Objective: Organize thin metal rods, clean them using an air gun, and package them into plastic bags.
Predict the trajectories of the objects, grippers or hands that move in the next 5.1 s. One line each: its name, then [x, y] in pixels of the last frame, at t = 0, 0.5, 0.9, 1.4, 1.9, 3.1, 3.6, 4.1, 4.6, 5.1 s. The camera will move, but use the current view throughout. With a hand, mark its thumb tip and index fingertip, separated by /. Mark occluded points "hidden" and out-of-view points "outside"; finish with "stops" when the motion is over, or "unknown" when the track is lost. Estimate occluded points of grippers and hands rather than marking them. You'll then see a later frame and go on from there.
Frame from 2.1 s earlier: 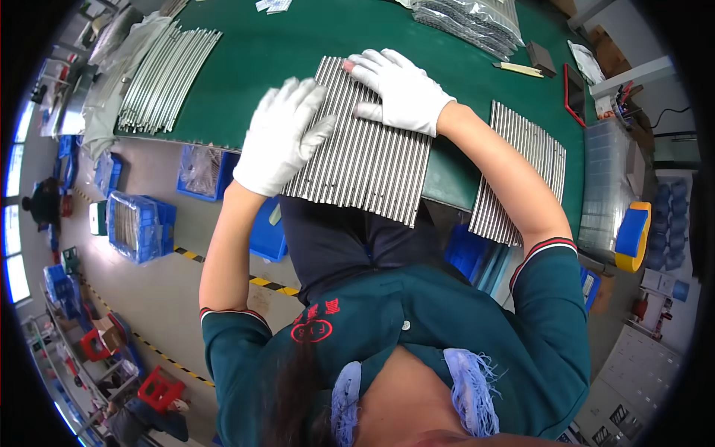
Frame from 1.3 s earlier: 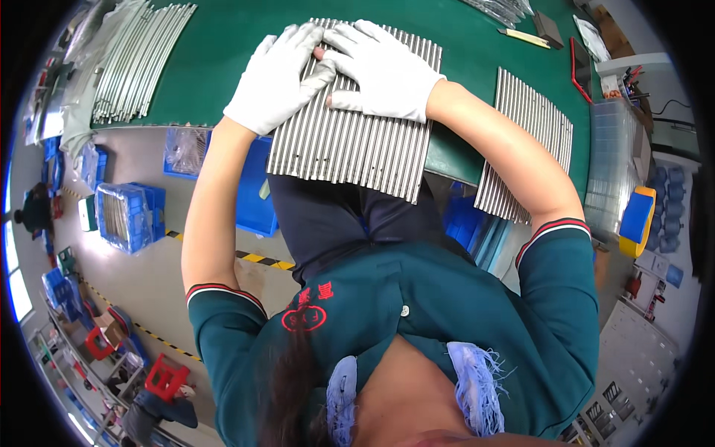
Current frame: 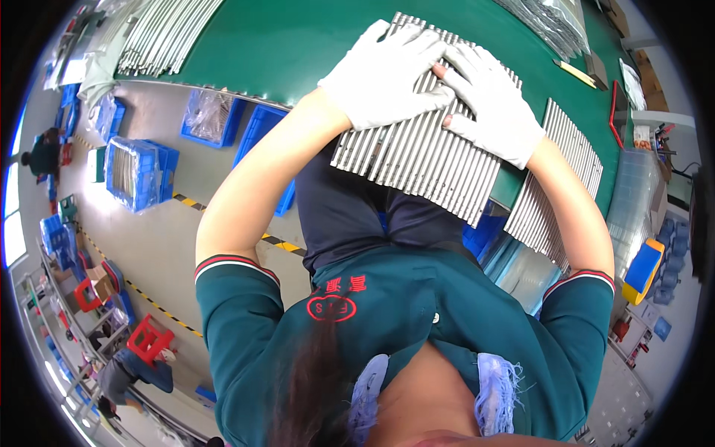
large batch of metal rods: [422, 125] [409, 115] [470, 129] stops
small bunch of metal rods: hidden hidden hidden hidden hidden hidden [230, 3] outside [255, 0] [328, 30]
left hand: [440, 93]/[441, 44] [399, 76]/[396, 29] [485, 171]/[493, 110] [444, 200]/[458, 126] [447, 200]/[466, 131] [209, 51]/[170, 48] [260, 19]/[228, 10] [266, 17]/[231, 10] [269, 3]/[225, 13] [343, 45]/[304, 31]
right hand: [442, 117]/[437, 62] [402, 102]/[399, 45] [501, 181]/[510, 131] [441, 209]/[464, 147] [448, 219]/[475, 154] [462, 207]/[490, 153] [462, 209]/[495, 152] [462, 207]/[496, 150] [463, 207]/[495, 149] [477, 224]/[497, 154]

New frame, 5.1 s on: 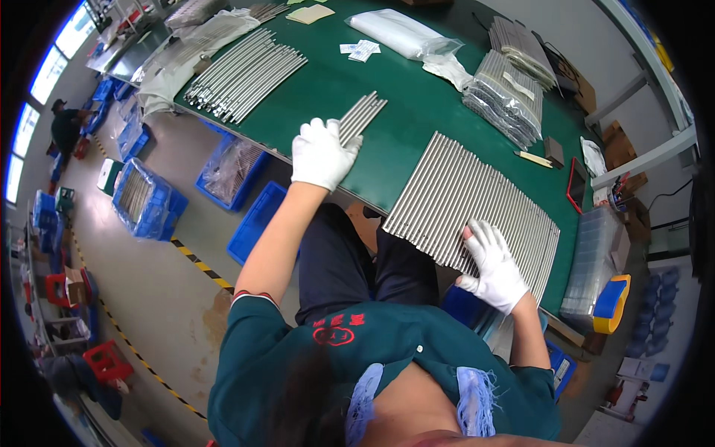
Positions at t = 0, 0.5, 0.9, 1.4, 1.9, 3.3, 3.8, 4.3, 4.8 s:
small bunch of metal rods: [350, 126] [378, 164] [380, 163] [372, 179] [359, 181] [362, 161] [393, 139] [372, 160] [362, 168]
left hand: [359, 139]/[332, 123] [377, 212]/[362, 170] [374, 241]/[380, 188] [365, 256]/[366, 201] [297, 211]/[324, 241] [337, 183]/[375, 221] [315, 180]/[349, 213] [353, 198]/[364, 216] [316, 177]/[316, 206]
right hand: [451, 283]/[466, 228] [379, 185]/[381, 141] [410, 71]/[388, 81] [365, 134]/[361, 100] [321, 151]/[311, 118] [357, 189]/[328, 174] [416, 77]/[405, 83] [412, 94]/[398, 104] [371, 161]/[360, 128]

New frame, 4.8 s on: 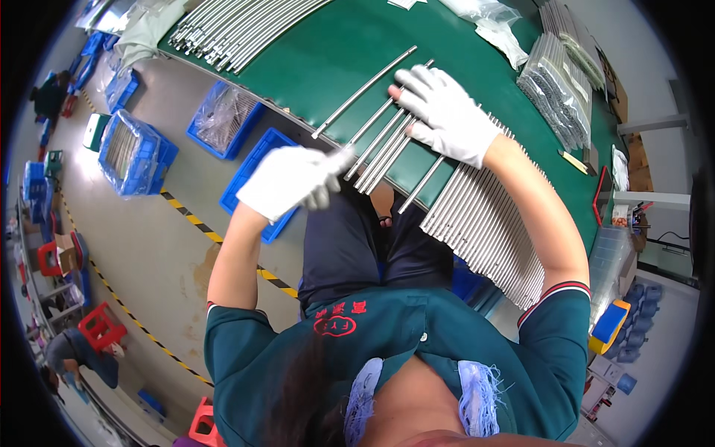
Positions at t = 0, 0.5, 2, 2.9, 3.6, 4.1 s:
small bunch of metal rods: [391, 136] [386, 115] [398, 155] [397, 153] [406, 159] [429, 160]
left hand: [337, 147]/[333, 180] [366, 221]/[373, 145] [269, 163]/[306, 195] [323, 182]/[358, 218] [293, 184]/[320, 200] [405, 241]/[426, 177]
right hand: [403, 130]/[393, 87] [440, 33]/[415, 34] [374, 133]/[360, 84] [369, 131]/[355, 85] [389, 146]/[378, 100] [461, 239]/[474, 187]

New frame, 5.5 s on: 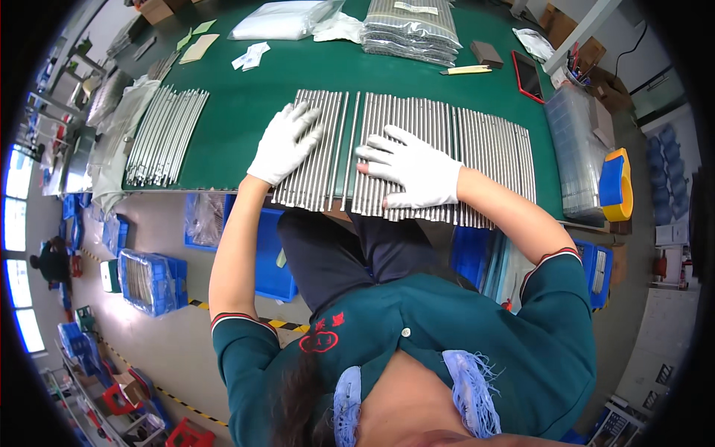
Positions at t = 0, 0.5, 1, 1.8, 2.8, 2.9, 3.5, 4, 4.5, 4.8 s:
large batch of metal rods: [385, 154] [364, 154] [367, 153] [357, 149] [372, 154] [372, 155] [381, 157] stops
medium batch of metal rods: [495, 168] [495, 168] [495, 168] [495, 168] [469, 170] [467, 170] [472, 170] stops
left hand: [318, 132]/[315, 110] [221, 118]/[238, 103] [312, 121]/[303, 97] [278, 124]/[278, 103] [292, 139]/[288, 116] [292, 139]/[289, 116] [287, 140]/[287, 117] [285, 141]/[284, 117] unknown
right hand: [382, 204]/[360, 163] [305, 183]/[284, 156] [359, 152]/[342, 115] [346, 84]/[346, 58] [498, 155]/[504, 119] [507, 158]/[515, 125] [438, 133]/[436, 101] [458, 144]/[456, 113] [442, 111]/[438, 88] [456, 101]/[456, 75]

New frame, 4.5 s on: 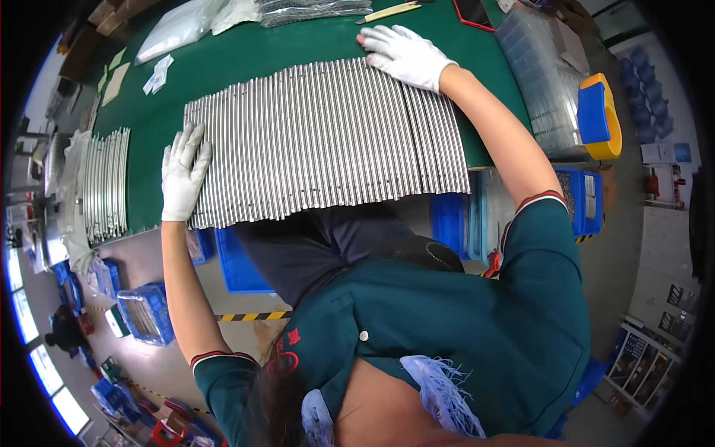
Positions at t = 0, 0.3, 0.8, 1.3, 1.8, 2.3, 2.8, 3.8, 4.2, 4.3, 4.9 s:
gray sanding sponge: outside outside outside [424, 18] [413, 54] [400, 61] [387, 78] [374, 81] [402, 67] [418, 42] [385, 63]
right hand: [367, 65]/[359, 40] [378, 49]/[373, 20] outside [420, 32]/[437, 3] [412, 71]/[421, 42] [407, 87]/[407, 50] [399, 99]/[386, 71] [397, 101]/[382, 76] [414, 86]/[404, 61] [426, 67]/[422, 38] [396, 84]/[379, 61]

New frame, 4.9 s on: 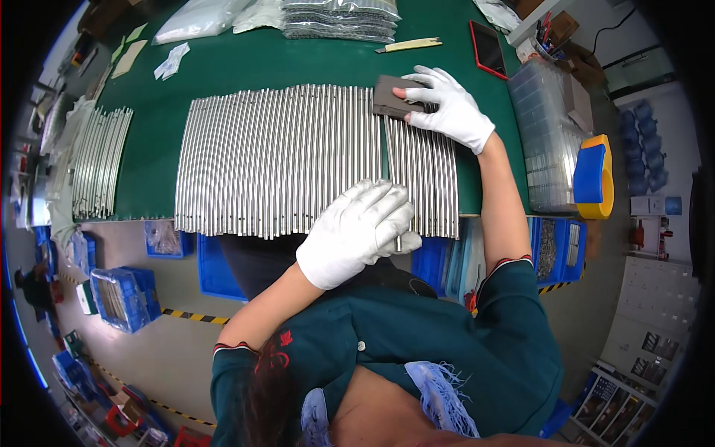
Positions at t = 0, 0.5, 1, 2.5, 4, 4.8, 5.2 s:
large batch of metal rods: [302, 156] [302, 156] [302, 156] [289, 154] [313, 150] [332, 153] [346, 150]
medium batch of metal rods: [422, 161] [422, 161] [422, 161] [446, 163] [437, 157] [444, 163] [449, 163]
gray sanding sponge: [398, 97] [404, 91] [389, 87] [437, 27] [437, 27] [437, 27] hidden
left hand: [405, 241]/[407, 207] [400, 242]/[402, 206] [397, 241]/[392, 205] [331, 209]/[328, 168] [336, 222]/[312, 163] [333, 225]/[320, 178] [313, 227]/[309, 201]
right hand: [404, 119]/[392, 94] [406, 113]/[397, 89] [405, 100]/[401, 71] [437, 183]/[443, 134] [439, 186]/[445, 136] [397, 232]/[405, 170] [490, 225]/[496, 194]

